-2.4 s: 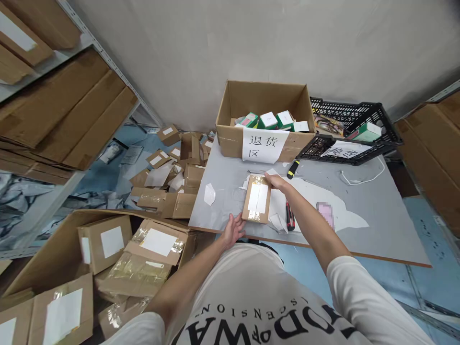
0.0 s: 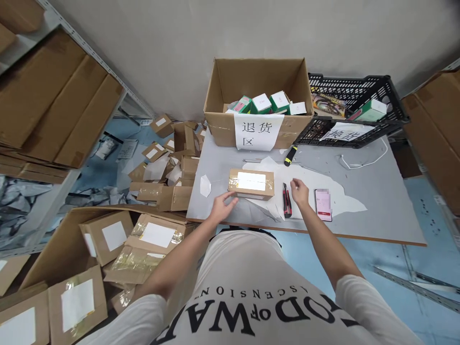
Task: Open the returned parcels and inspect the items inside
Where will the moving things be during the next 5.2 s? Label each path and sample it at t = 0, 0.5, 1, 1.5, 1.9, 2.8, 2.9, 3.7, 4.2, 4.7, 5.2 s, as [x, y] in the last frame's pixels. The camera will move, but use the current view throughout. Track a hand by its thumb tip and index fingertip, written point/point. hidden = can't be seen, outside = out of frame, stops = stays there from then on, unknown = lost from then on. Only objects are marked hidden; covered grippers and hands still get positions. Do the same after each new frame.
red and black utility knife: [287, 200] [286, 198] [284, 193] [284, 193] [284, 196] [284, 200] [285, 200] [288, 211] [298, 203] [291, 199] [290, 196]
left hand: [237, 199]/[236, 191] [241, 194]/[228, 168] [245, 198]/[241, 171] [245, 198]/[240, 169] [244, 199]/[239, 169] [244, 199]/[239, 170] [244, 199]/[240, 170] [245, 198]/[240, 171] [245, 201]/[238, 172] [244, 199]/[239, 173] [248, 207]/[247, 186]
right hand: [291, 181]/[291, 178] [284, 204]/[286, 199] [286, 199]/[285, 192] [286, 200]/[285, 193] [285, 201]/[285, 194] [287, 205]/[286, 197] [287, 204]/[286, 196] [291, 217]/[287, 207] [299, 208]/[299, 198] [286, 207]/[293, 199] [288, 195]/[298, 187]

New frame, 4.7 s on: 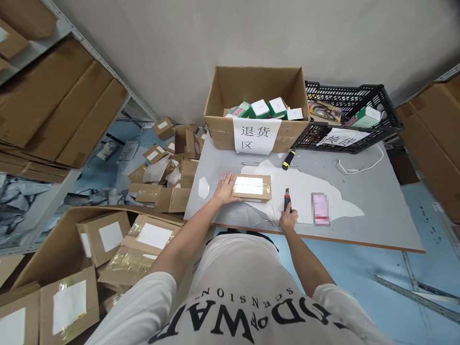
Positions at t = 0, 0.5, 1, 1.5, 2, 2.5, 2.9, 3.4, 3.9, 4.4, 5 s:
red and black utility knife: [287, 202] [285, 199] [270, 208] stops
left hand: [241, 201]/[237, 176] [245, 209]/[245, 188] [249, 213]/[249, 193] [248, 215]/[248, 193] [248, 216]/[249, 194] [246, 216]/[250, 195] [231, 201]/[234, 177] [229, 200]/[233, 179] [228, 196]/[234, 178] [237, 192]/[236, 180] [240, 194]/[240, 189]
right hand: [284, 210]/[290, 203] [285, 199]/[295, 190] [250, 186]/[247, 175] [254, 179]/[252, 178] [267, 184]/[262, 177] [264, 169]/[268, 167] [262, 174]/[264, 161] [247, 199]/[248, 192] [254, 210]/[244, 202] [253, 200]/[250, 196] [260, 186]/[260, 185]

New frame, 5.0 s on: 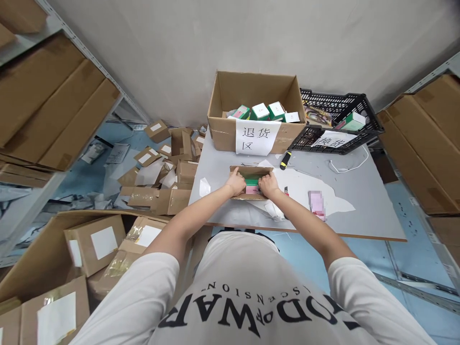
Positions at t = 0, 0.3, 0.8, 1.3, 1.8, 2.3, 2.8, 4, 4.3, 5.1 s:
small brown cardboard parcel: [251, 184] [252, 186] [252, 187] [252, 188] [251, 189] [251, 190] [250, 190] [235, 165] stops
green and white product box: [252, 185] [252, 185] [252, 185] [243, 183] [249, 182] [240, 179] [259, 175] [274, 194] stops
pale green bottle with silver lid: hidden hidden hidden hidden hidden hidden [269, 171] [271, 191] stops
left hand: [243, 193]/[243, 187] [244, 196]/[236, 181] [240, 206]/[229, 177] [240, 203]/[229, 177] unknown
right hand: [262, 184]/[261, 184] [263, 195]/[268, 178] [264, 204]/[274, 179] [249, 190]/[244, 184] [238, 188]/[236, 187] [252, 184]/[250, 183] [278, 180]/[275, 181] [277, 200]/[275, 199] [278, 203]/[275, 198] [271, 196]/[273, 189]

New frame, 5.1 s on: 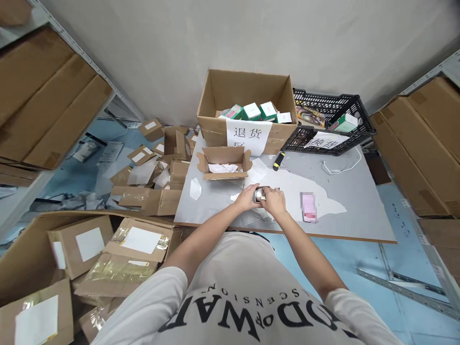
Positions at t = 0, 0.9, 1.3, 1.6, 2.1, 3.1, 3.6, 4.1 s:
green and white product box: [260, 196] [259, 197] [257, 200] [257, 201] [258, 202] [255, 200] [256, 201] [249, 201]
left hand: [263, 207]/[261, 185] [258, 205]/[259, 189] [255, 209]/[254, 192] [255, 210]/[255, 194] [256, 211]/[255, 195] [254, 209]/[250, 192] [255, 209]/[252, 193] [250, 210]/[248, 195]
right hand: [260, 198]/[263, 191] [259, 200]/[261, 191] [258, 203]/[259, 194] [259, 204]/[261, 196] [262, 204]/[262, 196] [260, 202]/[259, 191] [260, 204]/[260, 195] [252, 204]/[252, 195]

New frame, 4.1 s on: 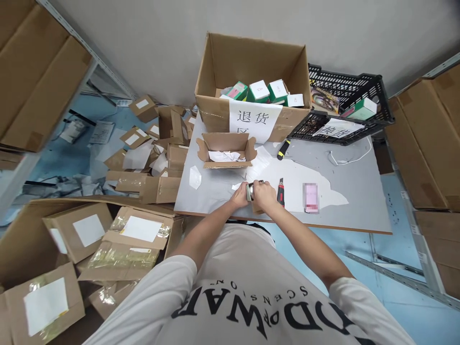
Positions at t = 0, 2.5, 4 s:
pale green bottle with silver lid: hidden [296, 184] [278, 196]
left hand: [253, 201]/[251, 186] [237, 197]/[236, 185] [272, 230]/[264, 200]
right hand: [256, 196]/[256, 187] [313, 185]/[312, 162] [297, 180]/[294, 165]

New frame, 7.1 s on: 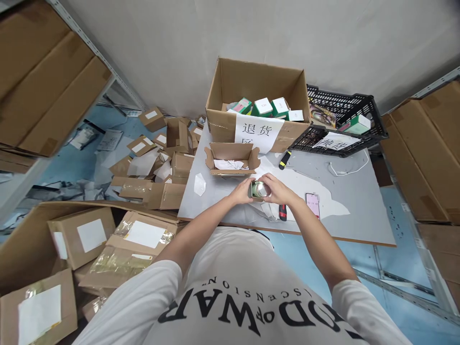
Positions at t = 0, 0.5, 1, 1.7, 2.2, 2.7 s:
green and white product box: [257, 191] [256, 191] [259, 191] [260, 190] [258, 188] [272, 182]
left hand: [255, 200]/[257, 180] [254, 200]/[257, 179] [252, 201]/[256, 178] [256, 202]/[257, 179] [256, 201]/[256, 177] [246, 202]/[243, 183]
right hand: [263, 198]/[257, 184] [260, 200]/[253, 185] [269, 191]/[266, 176] [264, 191]/[261, 181] [258, 196]/[256, 188] [275, 184]/[274, 173]

